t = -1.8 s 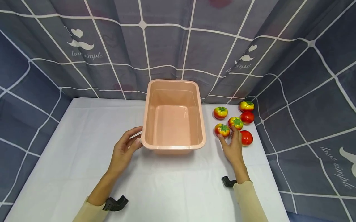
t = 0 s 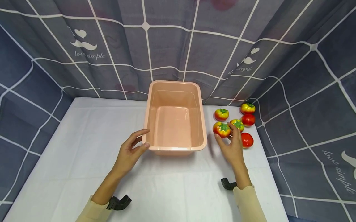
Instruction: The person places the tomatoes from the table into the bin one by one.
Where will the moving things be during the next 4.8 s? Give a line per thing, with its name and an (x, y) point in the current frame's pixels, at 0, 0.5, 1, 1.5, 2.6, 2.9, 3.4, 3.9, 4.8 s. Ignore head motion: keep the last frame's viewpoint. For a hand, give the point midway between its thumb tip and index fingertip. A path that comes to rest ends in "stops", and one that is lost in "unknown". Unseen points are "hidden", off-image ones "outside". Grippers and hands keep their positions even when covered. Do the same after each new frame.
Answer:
red-yellow tomato with green stem: (222, 129) (221, 124) (212, 125) (197, 131) (184, 142) stops
right hand: (222, 130) (221, 124) (211, 125) (197, 132) (192, 136) (193, 136) (214, 132) (236, 132) (246, 138)

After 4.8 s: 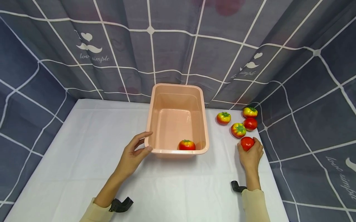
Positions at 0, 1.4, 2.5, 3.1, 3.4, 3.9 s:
red tomato: (248, 144) (253, 140) (232, 134) (209, 133) (202, 134) (195, 136)
right hand: (248, 142) (253, 137) (230, 131) (205, 131) (198, 132) (197, 132)

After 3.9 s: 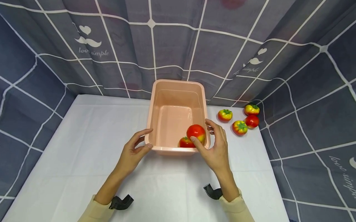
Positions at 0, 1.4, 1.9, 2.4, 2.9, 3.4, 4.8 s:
red tomato: (196, 134) (185, 124) stops
right hand: (198, 129) (221, 128) (232, 130) (243, 128) (241, 128) (241, 128) (241, 133)

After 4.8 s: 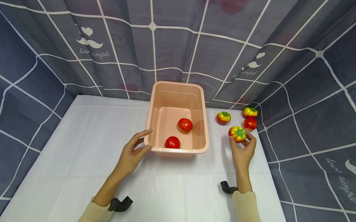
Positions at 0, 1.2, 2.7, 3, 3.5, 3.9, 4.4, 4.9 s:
red-yellow tomato with green stem: (237, 134) (230, 133) (199, 136) (198, 137) (197, 138) (187, 145) stops
right hand: (240, 135) (232, 134) (200, 137) (198, 139) (197, 140) (198, 141) (199, 140) (204, 137)

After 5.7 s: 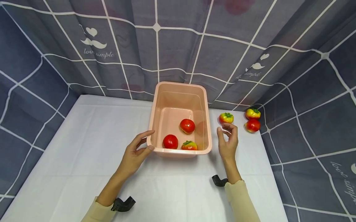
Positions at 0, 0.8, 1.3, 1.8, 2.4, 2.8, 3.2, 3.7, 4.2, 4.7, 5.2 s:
yellow-red tomato with green stem: (226, 118) (226, 118) (227, 119) (226, 119) (226, 124) (227, 131) (228, 138) (228, 141) (228, 136) (221, 129) (207, 128)
right hand: (222, 127) (227, 120) (226, 117) (226, 117) (226, 123) (226, 130) (228, 137) (228, 140) (228, 135) (221, 129) (206, 128)

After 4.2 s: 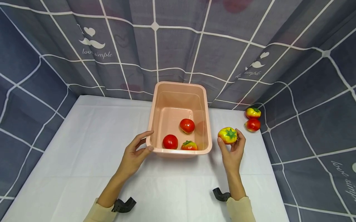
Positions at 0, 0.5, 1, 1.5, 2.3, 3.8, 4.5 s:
yellow-red tomato with green stem: (228, 136) (221, 128) (207, 127) (205, 128) (187, 128) (167, 108) (167, 108)
right hand: (228, 135) (221, 128) (206, 128) (203, 128) (201, 129) (225, 128) (246, 125)

